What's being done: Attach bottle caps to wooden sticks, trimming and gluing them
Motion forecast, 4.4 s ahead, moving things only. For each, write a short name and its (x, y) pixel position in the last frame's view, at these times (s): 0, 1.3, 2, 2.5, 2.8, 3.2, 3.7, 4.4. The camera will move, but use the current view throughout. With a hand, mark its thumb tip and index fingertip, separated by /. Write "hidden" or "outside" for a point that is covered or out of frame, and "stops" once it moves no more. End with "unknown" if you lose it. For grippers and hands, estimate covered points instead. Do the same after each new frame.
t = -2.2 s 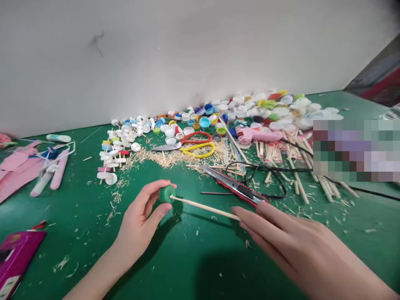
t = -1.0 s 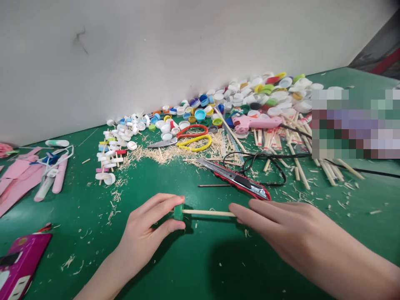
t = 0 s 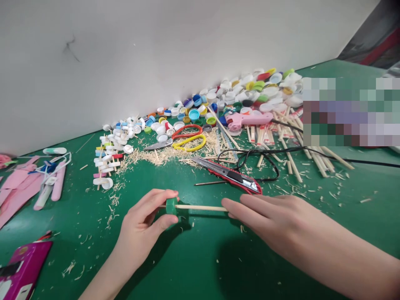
green bottle cap: (171, 206) (181, 218) (146, 188) (142, 186) (148, 189) (155, 191) (153, 188) (151, 187)
wooden stick: hidden (218, 217) (186, 168) (141, 143) (157, 146) (173, 152) (161, 146) (164, 146)
red and yellow scissors: (181, 139) (181, 139) (181, 139) (181, 139) (181, 139) (181, 139) (181, 139) (170, 140)
red utility knife: (230, 175) (230, 175) (232, 177) (226, 173) (222, 173) (226, 172) stops
left hand: (178, 214)/(180, 200) (180, 225)/(188, 206) (153, 191)/(147, 178) (145, 184)/(144, 179) (153, 187)/(150, 182) (157, 190)/(158, 183) (150, 186)/(154, 178) (150, 186)/(155, 179)

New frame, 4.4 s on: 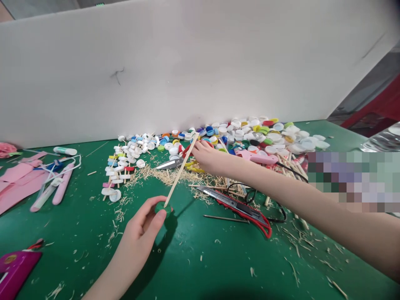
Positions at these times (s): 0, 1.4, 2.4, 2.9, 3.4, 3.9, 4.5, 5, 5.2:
green bottle cap: (162, 209) (183, 223) (190, 236) (189, 237) (190, 239) hidden hidden hidden hidden
wooden stick: (181, 170) (193, 175) (209, 181) (212, 182) (212, 181) (224, 181) (191, 254) (193, 232) (195, 221)
red and yellow scissors: (182, 163) hidden (235, 240) (235, 240) (234, 241) (227, 244) (216, 259) (215, 257) (214, 254)
left hand: (164, 208)/(166, 200) (178, 215)/(189, 211) (186, 227)/(193, 239) (184, 227)/(191, 242) (185, 230)/(193, 239) (176, 230)/(183, 216) (211, 276)/(180, 243) (190, 245)/(177, 247) (190, 244)/(180, 240)

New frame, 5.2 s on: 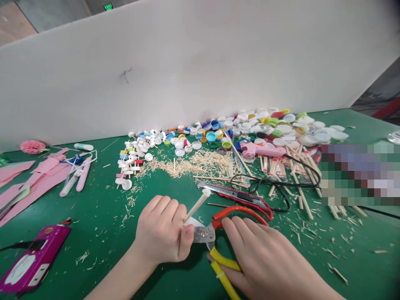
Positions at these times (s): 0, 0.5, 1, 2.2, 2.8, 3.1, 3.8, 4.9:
wooden stick: (197, 206) (195, 198) (193, 191) (226, 173) (243, 183) (243, 183) (234, 171) (238, 167)
red and yellow scissors: (214, 236) (212, 240) (212, 239) (227, 229) (227, 231) (227, 231) (229, 232) (238, 223)
left hand: (191, 224)/(183, 222) (188, 218)/(185, 224) (189, 211)/(184, 221) (187, 221)/(188, 208) (190, 224)/(190, 206) (196, 223)/(195, 203) (191, 222)/(191, 201) (213, 257)/(187, 198)
right hand: (220, 253)/(230, 241) (212, 259)/(226, 246) (212, 258)/(226, 245) (221, 267)/(221, 221) (220, 262)/(222, 222) (222, 264)/(222, 218) (222, 244)/(226, 226) (221, 221)/(229, 237)

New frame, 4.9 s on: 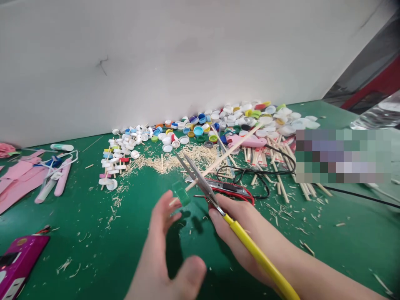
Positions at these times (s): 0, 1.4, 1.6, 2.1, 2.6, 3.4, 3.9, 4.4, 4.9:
green bottle cap: (181, 194) hidden (200, 180) (199, 184) (197, 189) (195, 202) (196, 199) (198, 196) (202, 188)
wooden stick: (222, 157) (238, 148) (238, 149) (243, 144) (236, 152) (235, 146) (240, 152) (237, 144) (236, 145)
red and yellow scissors: (222, 212) (235, 194) (235, 203) (235, 205) (236, 207) (239, 214) (236, 211) (239, 208) (241, 204)
right hand: (205, 212)/(214, 226) (220, 203)/(218, 213) (226, 221)/(209, 198) (224, 219)/(213, 208) (220, 205)/(226, 223) (219, 212)/(233, 228) (219, 222)/(226, 221) (221, 206)/(240, 223) (221, 205)/(235, 220)

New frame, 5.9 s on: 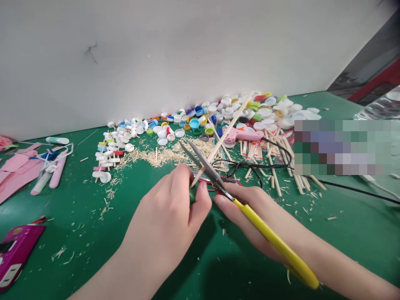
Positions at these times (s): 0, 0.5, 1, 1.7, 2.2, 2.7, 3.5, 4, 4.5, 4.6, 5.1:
green bottle cap: (191, 190) (179, 200) hidden hidden (186, 190) stops
wooden stick: (223, 137) (234, 133) (231, 134) (230, 133) (210, 116) (233, 145) (235, 140) (249, 179) (206, 186) (203, 184) (199, 171)
red and yellow scissors: (231, 198) (235, 191) (234, 190) (231, 199) (235, 199) (235, 198) (235, 197) (223, 207) (217, 207) stops
left hand: (199, 183)/(193, 185) (189, 188)/(178, 196) (183, 178)/(176, 173) (195, 172)/(198, 177) (182, 162)/(182, 170) (198, 173)/(197, 181) (196, 179)/(190, 176) (214, 204)/(177, 192) (214, 203)/(178, 197) (214, 203)/(178, 200) (207, 193)/(181, 195)
right hand: (211, 197)/(222, 213) (214, 187)/(227, 203) (214, 185)/(227, 202) (214, 211)/(215, 204) (226, 228)/(210, 207) unknown

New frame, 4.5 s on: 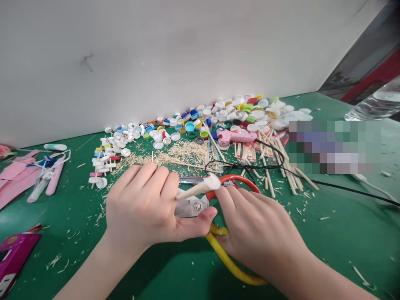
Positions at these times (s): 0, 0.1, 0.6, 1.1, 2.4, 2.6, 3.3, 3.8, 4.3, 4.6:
wooden stick: (196, 189) (193, 188) (189, 175) (231, 130) (220, 140) (222, 140) (218, 141) stops
red and yellow scissors: (209, 210) (208, 212) (208, 212) (223, 186) (220, 203) stops
left hand: (203, 206)/(169, 201) (203, 207)/(168, 204) (197, 196)/(172, 199) (171, 172)/(166, 159) (182, 176)/(186, 192) (183, 178)/(185, 193) (184, 178)/(185, 188) (185, 179)/(184, 193) (185, 180)/(183, 195) (185, 180)/(184, 192)
right hand: (220, 213)/(221, 205) (219, 215)/(220, 208) (213, 218)/(219, 210) (206, 193)/(227, 189) (205, 234)/(205, 217) (205, 227)/(213, 222) (204, 224)/(208, 218) (204, 217)/(207, 218) (205, 217)/(214, 220) (204, 217)/(215, 220)

